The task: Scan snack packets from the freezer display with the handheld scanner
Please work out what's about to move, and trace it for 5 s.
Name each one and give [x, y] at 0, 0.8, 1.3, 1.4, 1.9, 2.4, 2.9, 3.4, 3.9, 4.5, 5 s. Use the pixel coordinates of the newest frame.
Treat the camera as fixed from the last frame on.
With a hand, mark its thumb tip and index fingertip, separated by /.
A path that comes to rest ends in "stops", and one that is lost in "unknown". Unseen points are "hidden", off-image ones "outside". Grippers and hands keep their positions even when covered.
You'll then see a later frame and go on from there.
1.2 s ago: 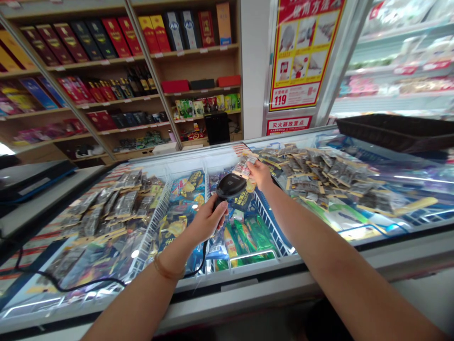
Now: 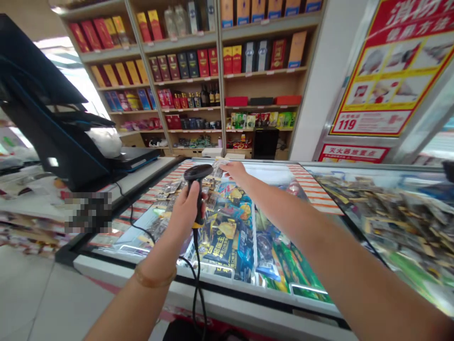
black handheld barcode scanner: [196, 181] [225, 190] [300, 193] [300, 198] [291, 197] [292, 203] [296, 205] [281, 193] [195, 184] [179, 187] [270, 190]
clear snack packet with tan edge: hidden hidden hidden [383, 220] [327, 181] [312, 183] [299, 185] [301, 188] [226, 168] [207, 174] hidden
left hand: [202, 179]/[202, 193] [229, 189]/[228, 201] [307, 195]/[296, 206] [309, 200]/[296, 210] [298, 203]/[287, 212] [301, 210]/[287, 219] [302, 215]/[288, 223] [288, 196]/[279, 207] [197, 182]/[199, 194] [178, 184]/[185, 196] [274, 186]/[271, 200]
right hand: [219, 166]/[223, 169] [256, 180]/[251, 179] [381, 231]/[380, 225] [390, 238]/[388, 229] [325, 192]/[332, 190] unknown

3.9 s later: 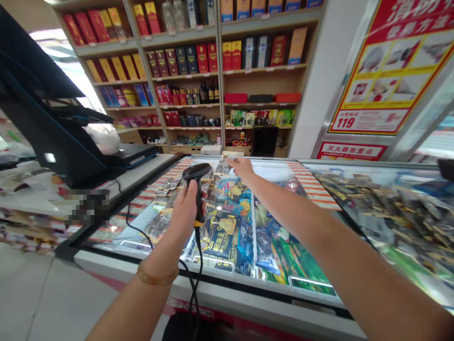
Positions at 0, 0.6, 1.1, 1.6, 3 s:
black handheld barcode scanner: [196, 179] [180, 182] [270, 185] [290, 189] [296, 197]
clear snack packet with tan edge: [226, 164] [207, 170] hidden hidden hidden
clear snack packet with tan edge: hidden hidden hidden [367, 199] [295, 181]
left hand: [198, 176]/[200, 189] [179, 178]/[186, 191] [275, 181]/[271, 195] [298, 193]/[286, 203] [303, 203]/[289, 213]
right hand: [225, 159]/[231, 167] [208, 162]/[210, 161] [320, 187]/[315, 182] [367, 199]/[361, 197] [298, 176]/[293, 179]

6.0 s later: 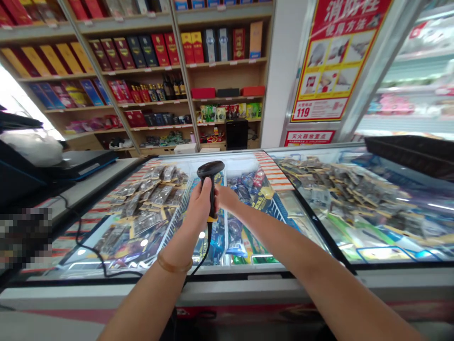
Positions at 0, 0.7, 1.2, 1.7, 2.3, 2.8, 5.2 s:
black handheld barcode scanner: [210, 176] [241, 180] [233, 181] [247, 184] [252, 186] [210, 171] [236, 180]
clear snack packet with tan edge: hidden [294, 179] [257, 180] [258, 172] [258, 169] [248, 173] hidden
left hand: [212, 174]/[214, 188] [246, 184]/[240, 193] [239, 184]/[233, 193] [250, 189]/[244, 199] [255, 194]/[248, 202] [213, 170]/[212, 184] [240, 184]/[237, 195]
right hand: [219, 191]/[220, 191] [295, 181]/[298, 176] [252, 181]/[262, 177] [259, 167]/[261, 167] [258, 166]/[262, 166] [248, 170]/[252, 170] unknown

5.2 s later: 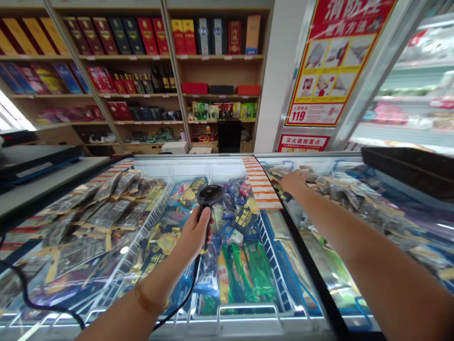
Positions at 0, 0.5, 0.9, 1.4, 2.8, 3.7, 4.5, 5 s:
black handheld barcode scanner: [209, 199] [207, 200] [205, 200] [205, 200] [205, 198] [10, 205] [192, 194] [200, 197]
clear snack packet with tan edge: [283, 189] [255, 208] [228, 232] hidden hidden [79, 215] hidden hidden
left hand: [210, 207]/[209, 217] [211, 207]/[208, 215] [209, 205]/[207, 215] [209, 205]/[207, 215] [210, 204]/[206, 214] outside/[37, 212] [194, 192]/[198, 205] [204, 203]/[204, 210]

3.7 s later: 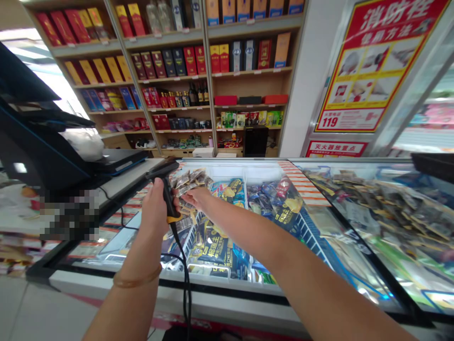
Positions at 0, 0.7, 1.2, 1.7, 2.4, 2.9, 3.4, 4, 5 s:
black handheld barcode scanner: [164, 179] [265, 182] [268, 186] [269, 186] [271, 187] [271, 186] [271, 188] [272, 192] [256, 177]
clear snack packet with tan edge: hidden hidden hidden [326, 184] [298, 196] [277, 175] [277, 175] [277, 176] [266, 181]
left hand: [162, 174]/[171, 186] [269, 180]/[266, 192] [275, 189]/[268, 197] [276, 190]/[268, 199] [277, 190]/[269, 200] [278, 191]/[269, 200] [277, 192]/[270, 201] [279, 198]/[270, 206] [263, 181]/[257, 190]
right hand: [186, 192]/[188, 188] [309, 190]/[312, 190] [365, 181]/[374, 184] [330, 189]/[324, 183] [293, 188]/[301, 191] [270, 180]/[276, 181] unknown

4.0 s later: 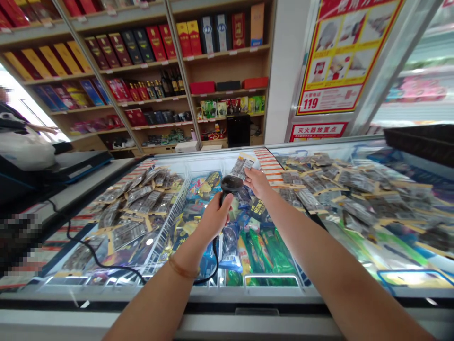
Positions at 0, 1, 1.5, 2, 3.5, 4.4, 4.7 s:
black handheld barcode scanner: [230, 188] [206, 174] [144, 178] [142, 180] [222, 188] [236, 191] [242, 193]
clear snack packet with tan edge: [243, 168] [230, 175] hidden hidden hidden hidden hidden
clear snack packet with tan edge: hidden hidden hidden hidden [261, 191] [259, 173] [261, 169]
left hand: [235, 194]/[229, 203] [212, 177]/[211, 187] [144, 181]/[152, 194] [143, 181]/[152, 193] [227, 190]/[223, 199] [238, 201]/[232, 208] [242, 205]/[237, 211]
right hand: [241, 167]/[242, 168] [228, 174]/[236, 179] unknown

